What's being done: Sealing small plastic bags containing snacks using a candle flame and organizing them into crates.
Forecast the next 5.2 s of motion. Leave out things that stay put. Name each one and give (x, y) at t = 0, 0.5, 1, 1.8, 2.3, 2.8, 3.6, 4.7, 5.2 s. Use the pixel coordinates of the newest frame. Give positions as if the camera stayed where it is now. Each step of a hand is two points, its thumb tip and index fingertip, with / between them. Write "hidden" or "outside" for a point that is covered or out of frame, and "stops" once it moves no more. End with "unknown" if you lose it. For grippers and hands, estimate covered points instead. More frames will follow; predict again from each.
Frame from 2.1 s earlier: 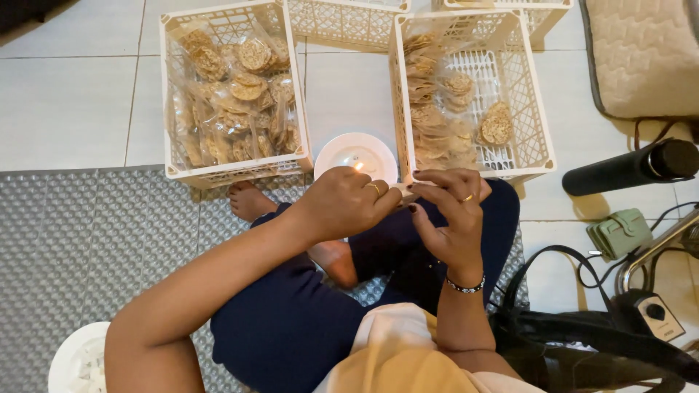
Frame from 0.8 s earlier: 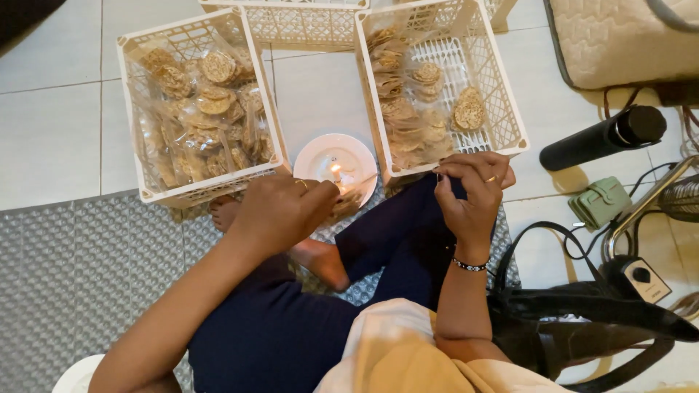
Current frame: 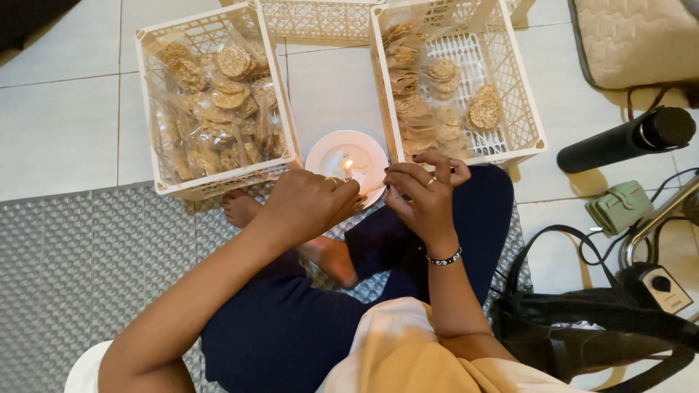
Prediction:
small clear plastic bag of round chips: (358, 201) (355, 201) (371, 206) (389, 193) (404, 192) (387, 209) (372, 202) (361, 210) (360, 213)
left hand: (355, 194)/(346, 192) (344, 192)/(341, 191) (349, 189)/(345, 187) (348, 183)/(338, 186) (334, 177)/(321, 184) (378, 195)/(374, 193) (360, 194)/(367, 166) (358, 192)/(371, 196) (355, 191)/(370, 196)
right hand: (387, 178)/(381, 179) (401, 174)/(405, 152) (389, 183)/(385, 182) (418, 176)/(414, 176) (428, 172)/(421, 172) (406, 181)/(400, 180) (385, 204)/(388, 197) (380, 192)/(381, 193) (376, 192)/(377, 195)

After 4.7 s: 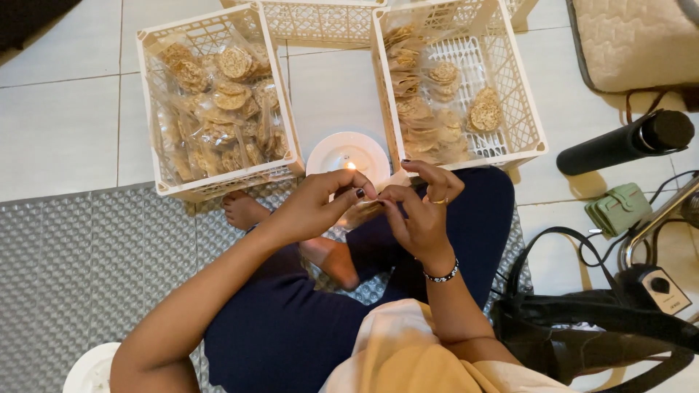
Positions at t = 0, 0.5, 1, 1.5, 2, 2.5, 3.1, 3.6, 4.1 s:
small clear plastic bag of round chips: (362, 212) (360, 214) (374, 206) (376, 205) (381, 203) (381, 206) (374, 206) (379, 209) (384, 205)
left hand: (358, 193)/(372, 198) (355, 192)/(370, 197) (380, 195)/(372, 182) (378, 183)/(368, 183) (380, 185)/(375, 186) (384, 184)/(380, 183) (380, 187)/(371, 188) (380, 189)/(371, 194) (377, 190)/(366, 194)
right hand: (380, 194)/(382, 194) (376, 194)/(377, 196) (387, 190)/(384, 193) (392, 184)/(389, 186) (392, 187)/(395, 190) (395, 188)/(397, 190) (381, 191)/(380, 187) (396, 193)/(394, 193) (407, 190)/(407, 190)

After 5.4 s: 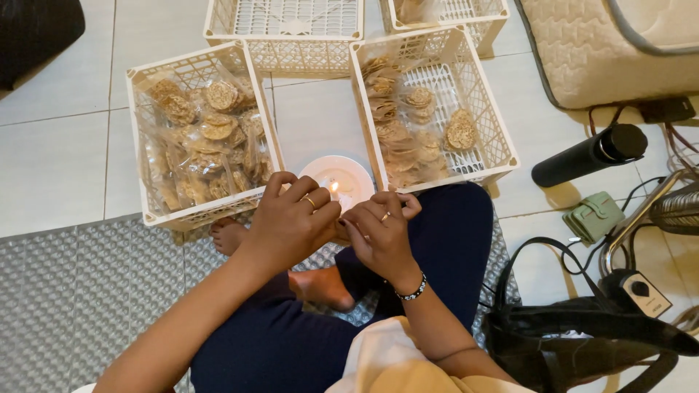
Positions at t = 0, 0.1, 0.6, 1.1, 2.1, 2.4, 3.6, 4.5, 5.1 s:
small clear plastic bag of round chips: (340, 230) (338, 230) (334, 227) (334, 222) (373, 222) (366, 238) (352, 221) (357, 232) (362, 227)
left hand: (340, 207)/(331, 212) (335, 203)/(329, 209) (317, 198)/(316, 201) (312, 193)/(310, 196) (372, 208)/(365, 212) (365, 219)/(362, 222) (341, 211)/(343, 211) (351, 220)/(349, 222) (345, 221)/(345, 223)
right hand: (342, 218)/(341, 219) (341, 218)/(343, 221) (339, 222)/(344, 227) (342, 221)/(346, 224) (379, 210)/(376, 212) (389, 214)/(387, 213) (461, 178)/(449, 182) (379, 209)/(378, 209) (398, 202)/(394, 202)

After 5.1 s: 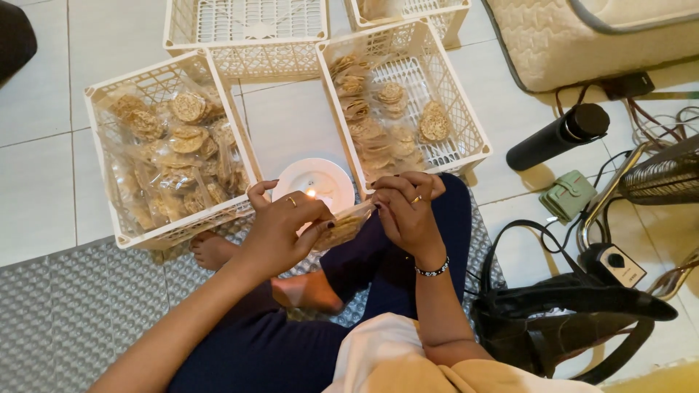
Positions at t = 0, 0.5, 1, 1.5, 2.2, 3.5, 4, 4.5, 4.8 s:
small clear plastic bag of round chips: (343, 227) (336, 227) (342, 226) (345, 231) (339, 228) (361, 226) (359, 231) (344, 212) (343, 210)
left hand: (326, 222)/(326, 225) (321, 222)/(320, 226) (325, 221)/(332, 226) (327, 223)/(331, 227) (317, 209)/(320, 216) (346, 203)/(345, 205) (335, 210)/(333, 213) (329, 202)/(330, 204) (324, 200)/(326, 202)
right hand: (377, 200)/(373, 200) (351, 219)/(345, 206) (363, 212)/(358, 211) (377, 206)/(375, 207) (362, 211)/(367, 169) (360, 188)/(357, 189) (347, 200)/(344, 201) (333, 185)/(334, 190) (331, 183)/(332, 188)

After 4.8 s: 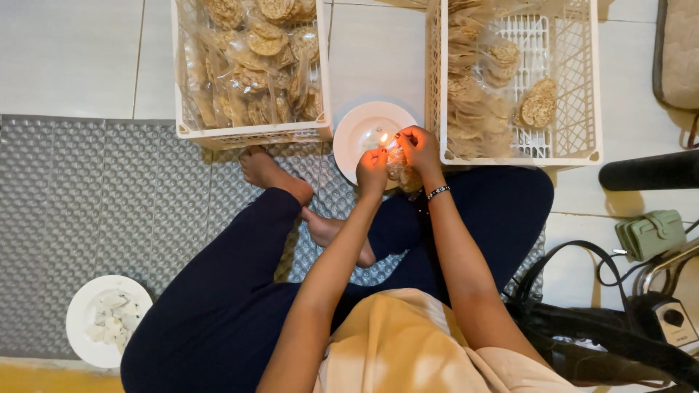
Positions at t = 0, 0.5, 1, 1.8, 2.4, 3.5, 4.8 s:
small clear plastic bag of round chips: (401, 169) (398, 169) (395, 169) (395, 169) (430, 178) (468, 254) (468, 262)
left hand: (383, 152)/(383, 153) (382, 153)/(382, 153) (376, 156)/(379, 158) (379, 155)/(381, 157) (424, 173)/(422, 167) (467, 242)/(461, 244) (466, 252)/(459, 252)
right hand: (400, 136)/(398, 142) (396, 136)/(395, 141) (393, 142)/(391, 144) (398, 143)/(395, 146) (447, 161)/(443, 160) (491, 247)/(508, 198) (485, 261)/(481, 224)

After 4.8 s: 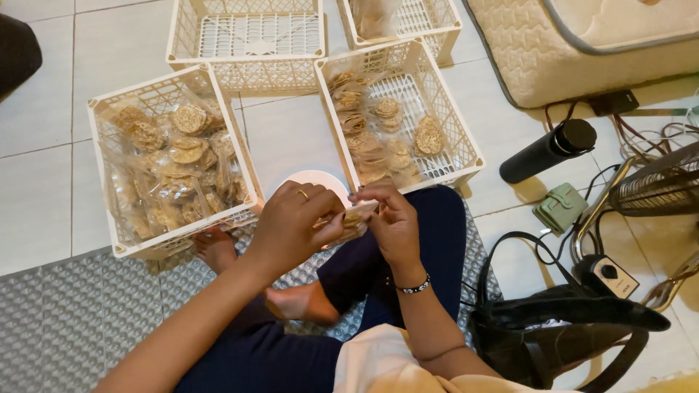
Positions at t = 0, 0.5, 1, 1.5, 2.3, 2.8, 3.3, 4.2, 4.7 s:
small clear plastic bag of round chips: (352, 222) (347, 222) (345, 222) (354, 227) (363, 226) (363, 229) (364, 221) (368, 222) (357, 219)
left hand: (345, 213)/(339, 213) (341, 213)/(336, 211) (348, 220)/(344, 206) (353, 213)/(348, 214) (358, 219)/(351, 216) (356, 218)/(352, 215) (361, 214)/(356, 213) (362, 217)/(361, 212) (349, 212)/(348, 207)
right hand: (360, 214)/(356, 195) (370, 211)/(360, 185) (352, 212)/(359, 210) (348, 223)/(359, 200) (365, 212)/(367, 215) (372, 210)/(371, 216) (398, 201)/(365, 205) (376, 204)/(373, 214) (355, 209)/(359, 206)

